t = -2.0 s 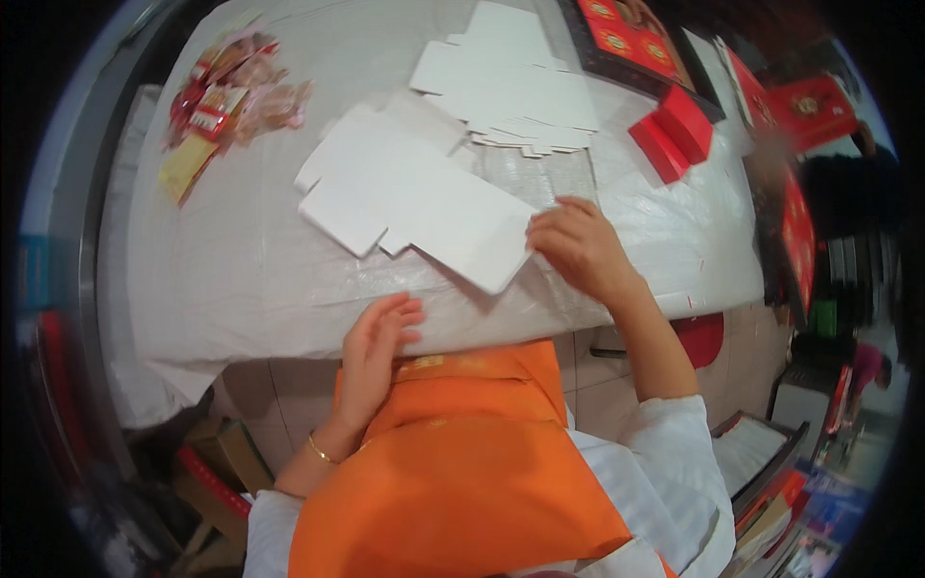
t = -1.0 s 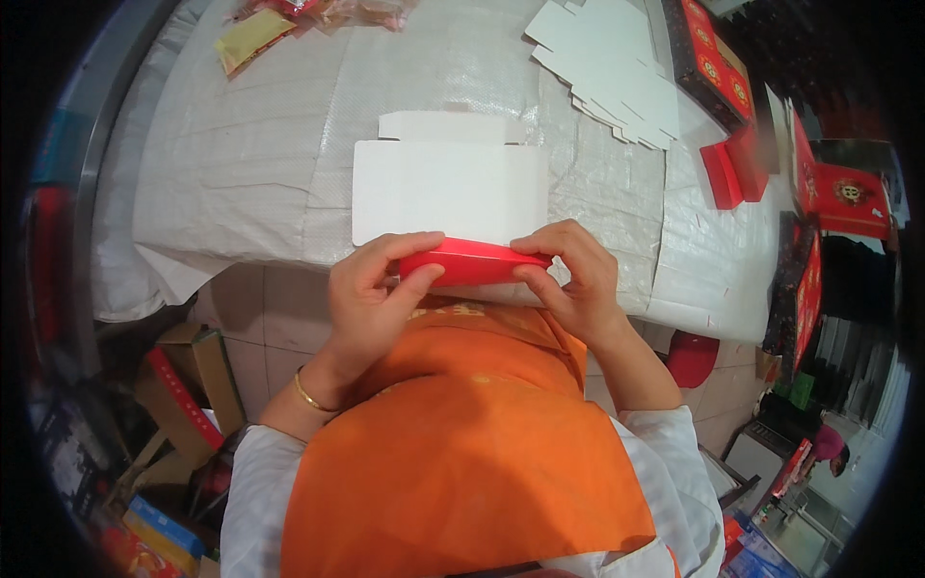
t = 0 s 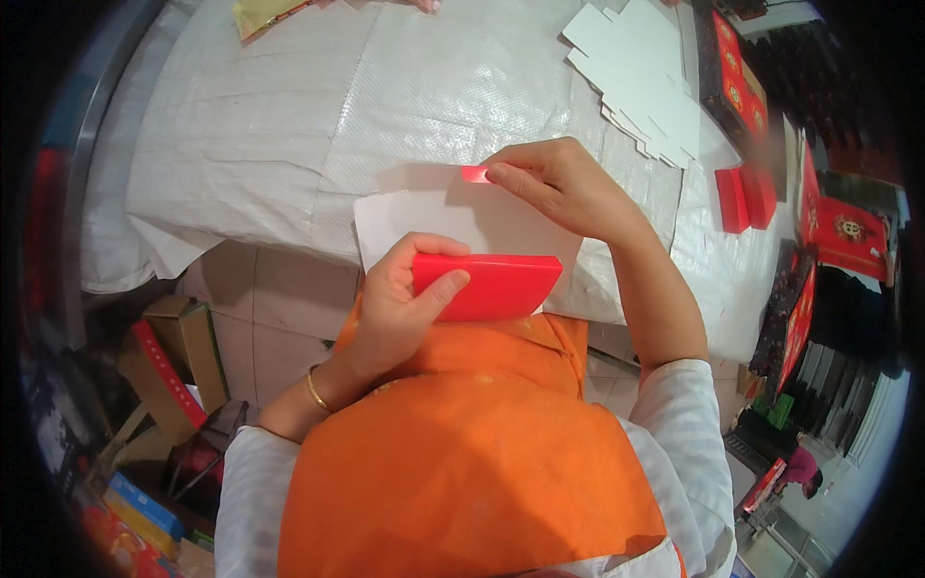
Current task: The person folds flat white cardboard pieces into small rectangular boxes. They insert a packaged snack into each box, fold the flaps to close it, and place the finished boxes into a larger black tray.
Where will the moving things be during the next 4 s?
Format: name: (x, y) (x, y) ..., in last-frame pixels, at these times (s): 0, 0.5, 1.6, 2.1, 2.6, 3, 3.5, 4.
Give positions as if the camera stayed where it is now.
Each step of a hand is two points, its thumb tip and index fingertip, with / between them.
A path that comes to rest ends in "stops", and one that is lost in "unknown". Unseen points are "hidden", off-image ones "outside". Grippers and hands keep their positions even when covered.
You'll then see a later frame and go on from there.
red and white folding cardboard box: (474, 257) (476, 280) (475, 288) (469, 284) (469, 279) (474, 279) (474, 280) (481, 283)
left hand: (460, 275)/(458, 252) (461, 278)/(450, 252) (432, 282)/(452, 292) (431, 280)/(438, 311) (439, 294)/(435, 317) (426, 284)/(429, 315) (413, 270)/(438, 287) (453, 287)/(421, 227)
right hand: (494, 173)/(489, 177) (521, 249)/(495, 231) (520, 266)/(504, 253) (518, 262)/(503, 249) (520, 259)/(500, 246) (519, 263)/(500, 250) (526, 259)/(505, 248) (510, 254)/(503, 242)

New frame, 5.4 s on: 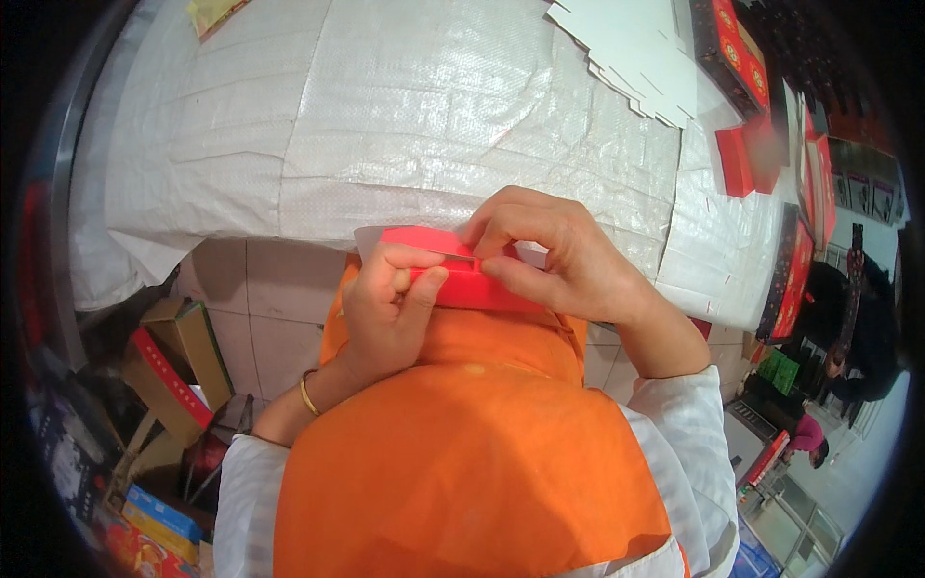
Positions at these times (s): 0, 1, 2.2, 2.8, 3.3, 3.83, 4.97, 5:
left hand: (437, 270)/(430, 261) (463, 288)/(463, 273) (439, 277)/(436, 253) (446, 282)/(441, 264) (449, 294)/(442, 273) (449, 291)/(441, 269) (420, 265)/(425, 264) (418, 265)/(423, 264)
right hand: (498, 262)/(496, 259) (514, 283)/(510, 249) (508, 257)/(485, 246) (494, 263)/(487, 254) (491, 265)/(482, 251) (492, 264)/(458, 246) (494, 264)/(472, 260) (494, 263)/(473, 259)

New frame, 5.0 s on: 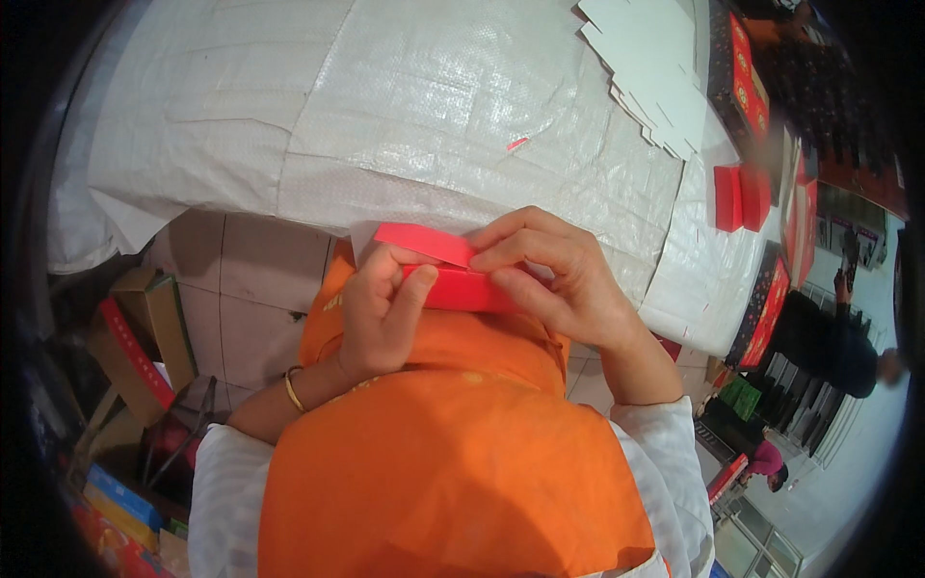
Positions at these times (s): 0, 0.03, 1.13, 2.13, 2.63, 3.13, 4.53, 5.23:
red and white folding cardboard box: (452, 275) (452, 275) (451, 281) (532, 224) (532, 247) (507, 254) (566, 318) (571, 316)
left hand: (424, 266)/(429, 265) (422, 266)/(427, 265) (418, 268)/(433, 258) (475, 184)/(472, 126) (510, 143)/(493, 178) (513, 163)/(498, 196) (575, 235)/(575, 240) (565, 242)/(579, 233)
right hand: (504, 274)/(484, 268) (504, 274)/(484, 267) (514, 299)/(477, 284) (601, 193)/(598, 139) (609, 190)/(581, 198) (569, 197)/(572, 183) (626, 265)/(608, 250) (644, 262)/(616, 244)

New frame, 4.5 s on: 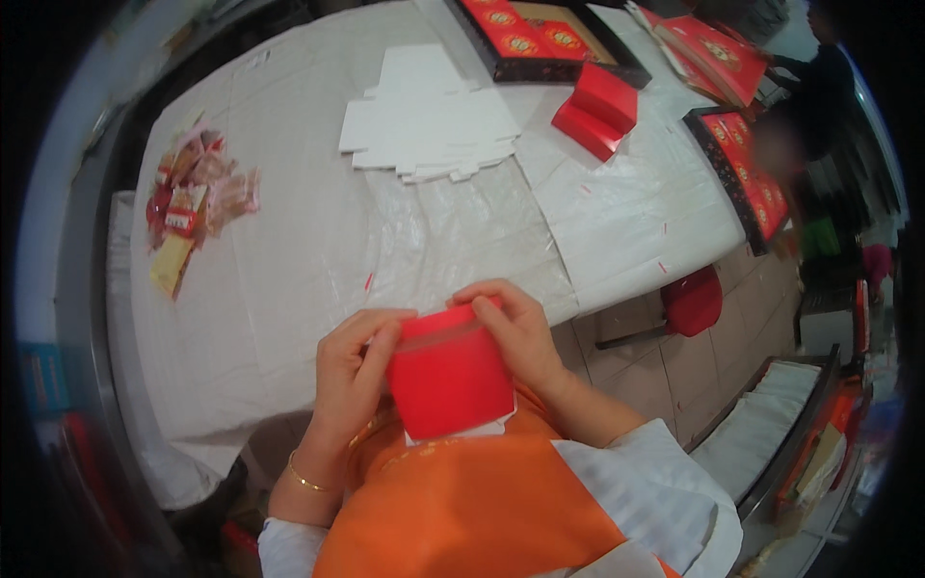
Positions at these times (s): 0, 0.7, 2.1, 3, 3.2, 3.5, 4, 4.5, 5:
red and white folding cardboard box: (448, 373) (447, 370) (428, 381) (408, 369) (404, 355) (402, 351) (390, 339) (398, 368) (389, 379)
left hand: (388, 326)/(406, 322) (388, 334)/(406, 316) (369, 340)/(394, 333) (357, 345)/(362, 327) (346, 325)/(353, 306) (345, 323)/(352, 307) (325, 311)/(336, 291) (350, 333)/(363, 307) (349, 342)/(379, 302)
right hand: (475, 299)/(457, 300) (480, 285)/(456, 292) (457, 335)/(423, 335) (429, 319)/(423, 288) (424, 304)/(414, 272) (417, 304)/(408, 271) (438, 310)/(441, 253) (440, 334)/(413, 292) (434, 347)/(406, 307)

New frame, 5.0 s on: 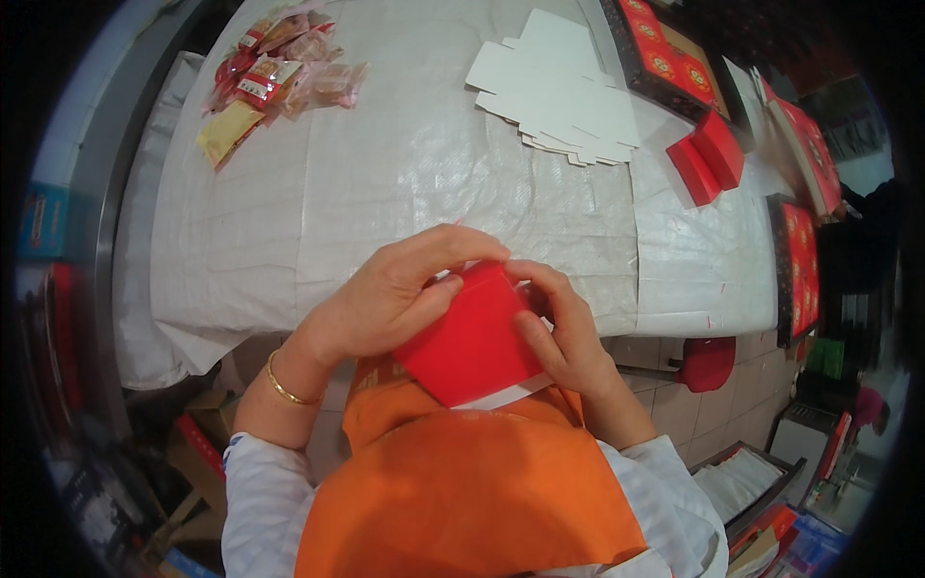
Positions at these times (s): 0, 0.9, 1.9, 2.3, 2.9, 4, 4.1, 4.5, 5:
red and white folding cardboard box: (468, 337) (461, 341) (459, 338) (470, 332) (515, 334) (530, 329) (534, 323) (532, 325) (534, 333)
left hand: (443, 283)/(497, 255) (461, 275)/(482, 264) (455, 266)/(472, 250) (460, 272)/(472, 243) (474, 338)/(446, 264) (521, 267)/(534, 225) (525, 260)/(540, 220) (522, 269)/(531, 227) (529, 275)/(548, 233)
right hand: (518, 318)/(510, 269) (508, 318)/(500, 269) (499, 298)/(492, 255) (505, 288)/(495, 240) (574, 266)/(549, 254) (593, 297)/(556, 261) (603, 289)/(562, 254) (587, 287)/(553, 257) (574, 313)/(554, 253)

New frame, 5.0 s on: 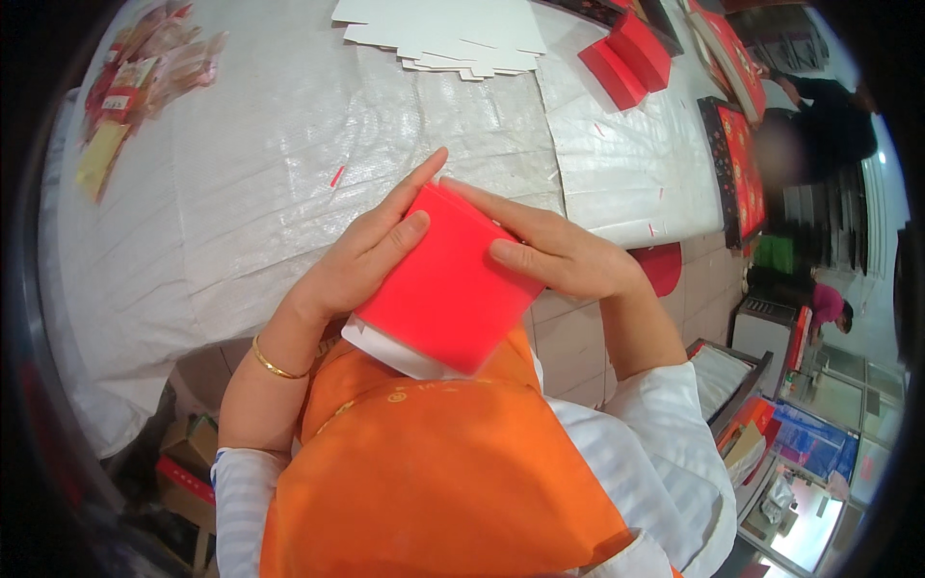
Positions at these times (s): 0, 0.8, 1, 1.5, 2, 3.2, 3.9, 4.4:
red and white folding cardboard box: (448, 283) (456, 194) (379, 168) (273, 268) (294, 235) (486, 260) (437, 276) (392, 278)
snack in clear pink wrapper: (195, 64) (195, 64) (195, 64) (195, 64) (240, 37) hidden hidden hidden
left hand: (426, 217)/(444, 161) (259, 227)/(289, 171) (337, 266)/(308, 204) (242, 293)/(215, 272) (264, 248)/(239, 221) (437, 226)/(427, 174) (354, 242)/(375, 187) (315, 250)/(323, 233)
right hand: (490, 251)/(454, 184) (515, 189)/(533, 145) (435, 210)/(452, 157) (215, 114)/(186, 74) (241, 57)/(240, 48) (531, 263)/(562, 238) (506, 260)/(496, 242) (459, 248)/(454, 250)

